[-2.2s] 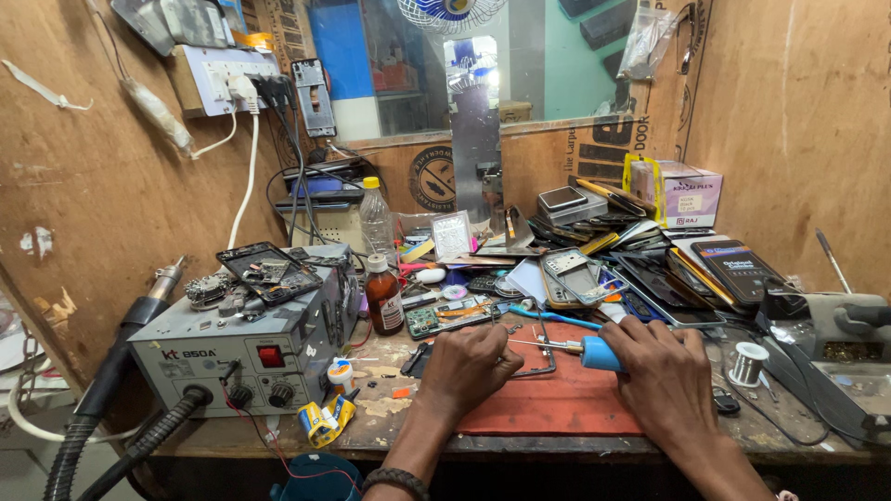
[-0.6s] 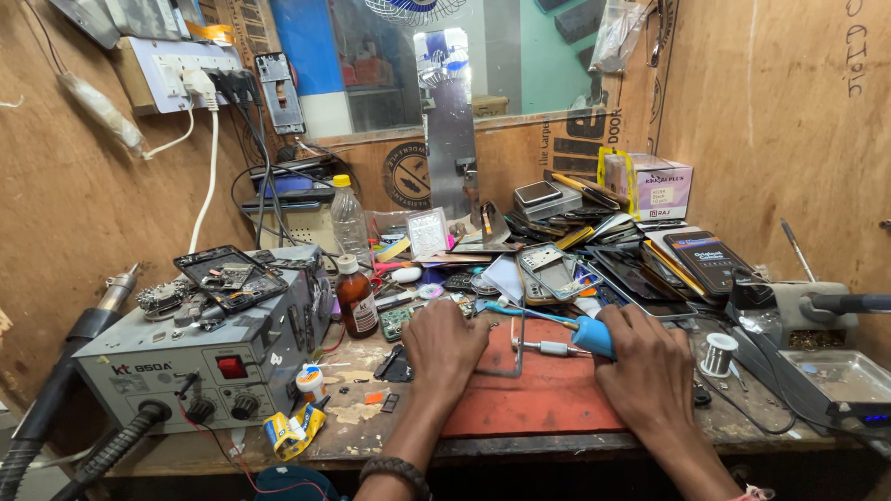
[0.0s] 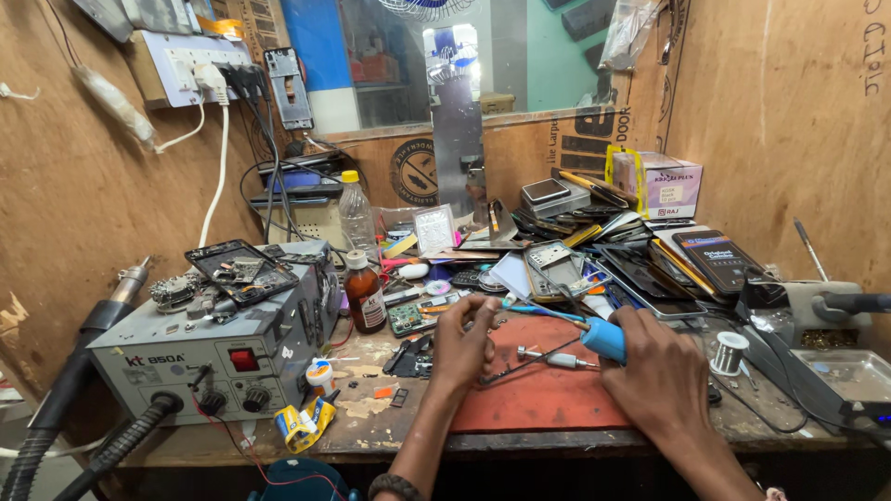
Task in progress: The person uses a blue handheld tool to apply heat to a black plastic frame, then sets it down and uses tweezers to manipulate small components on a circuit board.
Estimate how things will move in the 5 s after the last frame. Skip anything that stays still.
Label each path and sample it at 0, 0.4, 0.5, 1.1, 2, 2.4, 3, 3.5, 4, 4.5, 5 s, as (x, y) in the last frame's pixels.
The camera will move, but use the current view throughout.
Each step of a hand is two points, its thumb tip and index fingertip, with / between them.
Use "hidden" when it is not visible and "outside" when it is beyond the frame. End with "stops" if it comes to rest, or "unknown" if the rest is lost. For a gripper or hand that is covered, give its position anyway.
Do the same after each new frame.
blue handheld tool with metal rod: (606, 340) (613, 355) (613, 357) (648, 365) (634, 384) (632, 382) (630, 384) (627, 385) (626, 388) (595, 410) (593, 412)
thin black plastic phone frame: (529, 341) (533, 345) (534, 346) (543, 351) (528, 309) stops
left hand: (492, 303)/(498, 310) (479, 292)/(510, 309) (478, 291)/(510, 309) (515, 331)/(514, 315) (476, 301)/(473, 292) (477, 299)/(472, 289) (479, 299)/(474, 290) stops
right hand: (612, 350)/(619, 327) (590, 368)/(625, 333) (594, 371)/(626, 332) (624, 348)/(646, 385) (612, 385)/(630, 398) (610, 379)/(626, 396) (607, 383)/(621, 393) (607, 392)/(616, 394) (608, 397)/(614, 392) (574, 420)/(584, 414) (571, 419)/(587, 411)

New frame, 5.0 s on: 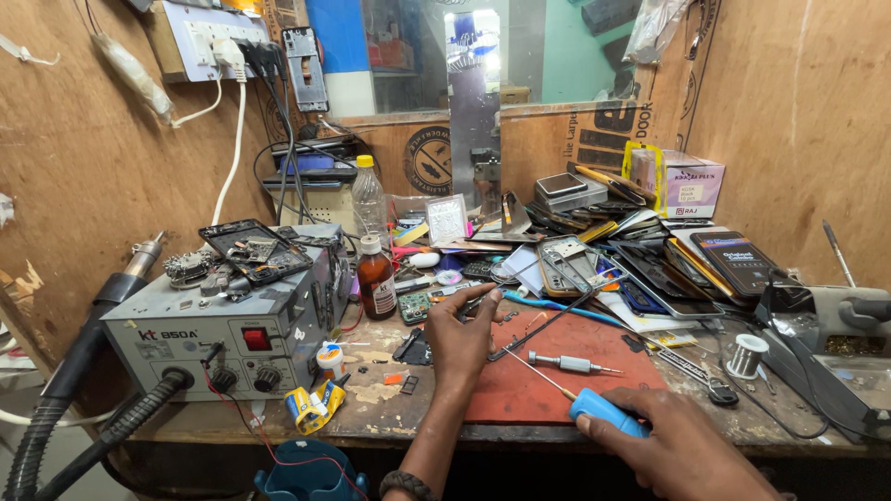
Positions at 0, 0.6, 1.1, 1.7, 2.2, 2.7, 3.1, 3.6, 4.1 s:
blue handheld tool with metal rod: (606, 413) (601, 413) (605, 413) (622, 390) (632, 390) (630, 386) (629, 389) (618, 393) (602, 403)
thin black plastic phone frame: (540, 306) (541, 306) (514, 305) (511, 266) (521, 276) (506, 273) (492, 275) (487, 282) (486, 284)
left hand: (497, 294)/(493, 286) (504, 297)/(501, 291) (492, 290)/(492, 292) (496, 292)/(515, 306) (496, 288)/(507, 299) (517, 307)/(497, 276) (474, 262)/(482, 241) (441, 272)/(511, 259) (441, 273)/(508, 260)
right hand: (583, 419)/(598, 412) (580, 423)/(598, 418) (583, 420)/(599, 418) (599, 390)/(611, 393) (608, 381)/(619, 411) (608, 374)/(623, 416) (606, 379)/(614, 401) (597, 392)/(599, 391) (578, 412)/(583, 399)

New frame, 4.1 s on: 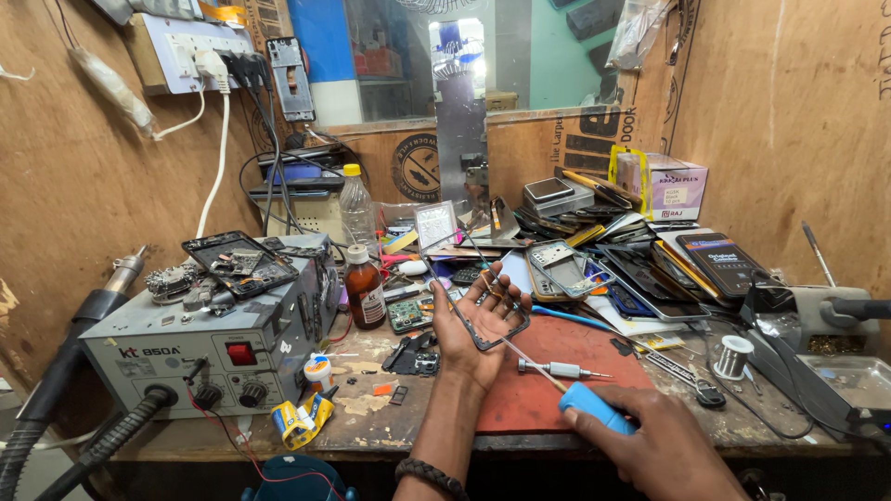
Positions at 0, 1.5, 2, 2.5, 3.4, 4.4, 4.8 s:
blue handheld tool with metal rod: (592, 408) (584, 411) (586, 410) (592, 404) (635, 363) stops
thin black plastic phone frame: (475, 291) (509, 294) (510, 295) (518, 294) (571, 326) stops
left hand: (429, 281)/(496, 267) (463, 268)/(541, 271) (466, 269)/(545, 275) (474, 267)/(554, 276) (545, 285)/(607, 329) stops
right hand: (567, 418)/(574, 404) (559, 417)/(567, 401) (560, 417)/(569, 401) (568, 412)/(580, 387) (614, 357)/(620, 354) stops

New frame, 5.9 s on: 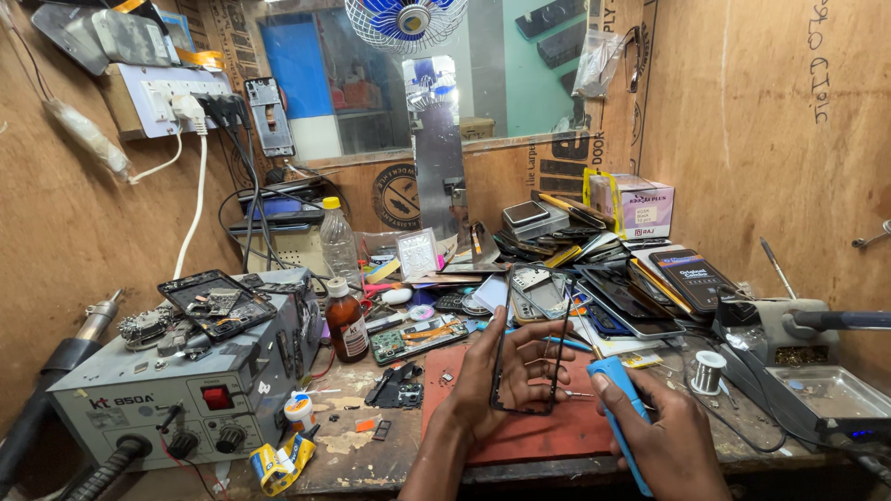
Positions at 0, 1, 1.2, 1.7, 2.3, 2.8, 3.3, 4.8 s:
blue handheld tool with metal rod: (617, 385) (620, 388) (623, 390) (601, 401) (595, 410) (595, 409) (595, 410) (604, 398)
thin black plastic phone frame: (532, 341) (526, 338) (518, 328) (484, 324) (481, 321) (485, 321) (488, 321) (510, 323)
left hand: (499, 302)/(572, 326) (486, 300)/(565, 322) (479, 297)/(556, 321) (436, 302)/(509, 302) (434, 302)/(505, 298) (442, 301)/(513, 301) (444, 302)/(512, 302) (473, 302)/(541, 318)
right hand: (597, 376)/(602, 389) (599, 380)/(603, 390) (613, 373)/(607, 394) (580, 402)/(593, 394) (572, 411)/(584, 403) (572, 409)/(586, 404) (573, 409)/(587, 405) (581, 393)/(594, 386)

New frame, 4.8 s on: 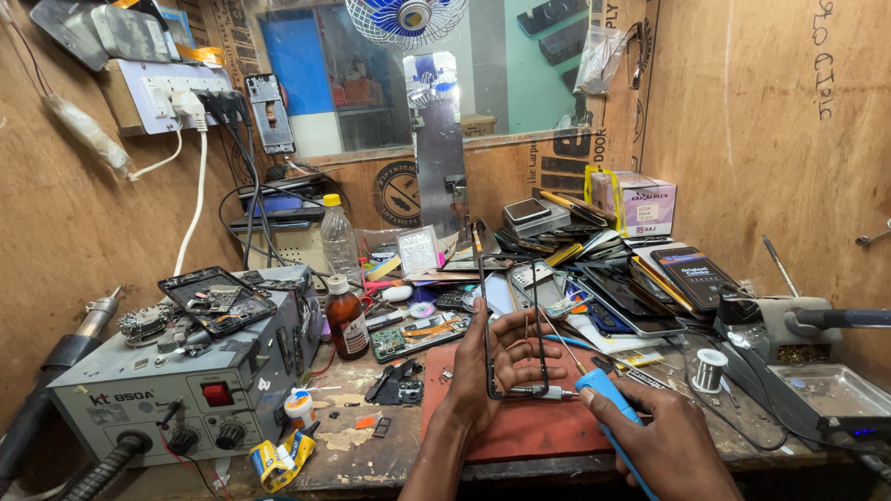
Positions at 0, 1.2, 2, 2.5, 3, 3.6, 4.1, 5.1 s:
blue handheld tool with metal rod: (606, 395) (610, 396) (632, 397) (632, 395) (631, 398) (575, 410) (549, 352) (554, 349)
thin black plastic phone frame: (511, 320) (510, 320) (552, 303) (492, 301) (447, 342) (452, 345) (437, 353) (447, 350)
black phone chassis: (217, 301) (217, 301) (217, 301) (217, 301) (217, 301) (217, 301) (217, 301) (185, 287)
left hand: (474, 299)/(542, 315) (467, 300)/(542, 318) (561, 347)/(512, 301) (504, 311)/(473, 312) (488, 346)/(483, 329) (482, 333)/(500, 352) (500, 360)/(500, 356) (280, 290)/(273, 284)
right hand: (583, 391)/(595, 383) (584, 393)/(597, 383) (628, 365)/(614, 389) (632, 365)/(611, 388) (632, 379)/(611, 395) (564, 429)/(573, 384) (547, 367)/(552, 342) (546, 356)/(557, 345)

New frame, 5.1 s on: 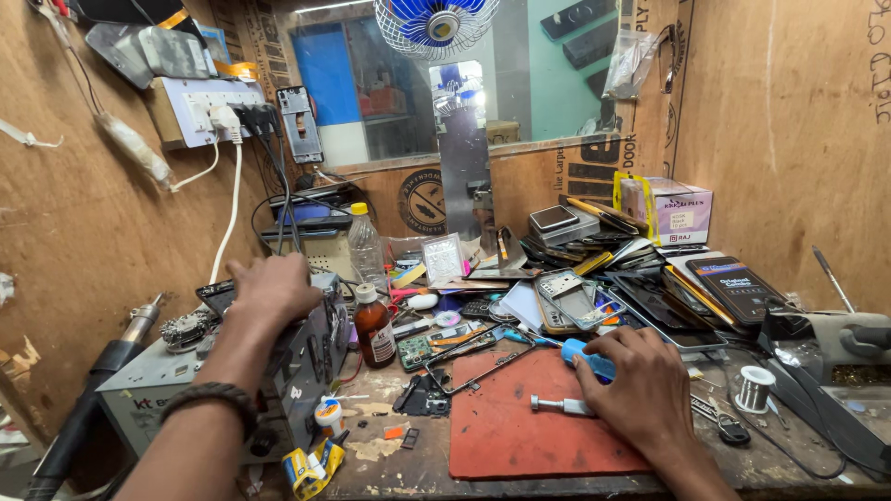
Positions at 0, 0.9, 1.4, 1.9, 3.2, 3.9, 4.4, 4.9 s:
silver precision screwdriver: (571, 406) (571, 406) (568, 406) (575, 369) (580, 381) (567, 381) (564, 395) (563, 395)
small phone circuit board: hidden hidden hidden (537, 395) (522, 408) stops
black plastic phone inner cover: (426, 397) (426, 397) (426, 397) (426, 397) (424, 391) (400, 364) (478, 382) (412, 338)
black phone chassis: (223, 295) (256, 316) (251, 308) stops
left hand: (310, 297)/(304, 290) (256, 306)/(245, 300) (331, 265)/(339, 263) (528, 412)/(536, 401) (426, 398)/(394, 393) (406, 370)/(384, 357) (459, 389)/(461, 380) (418, 341)/(409, 349)
right hand: (578, 364)/(589, 353) (581, 356)/(592, 351) (571, 412)/(557, 390) (573, 383)/(563, 360) (569, 382)/(568, 368) (571, 375)/(576, 364) stops

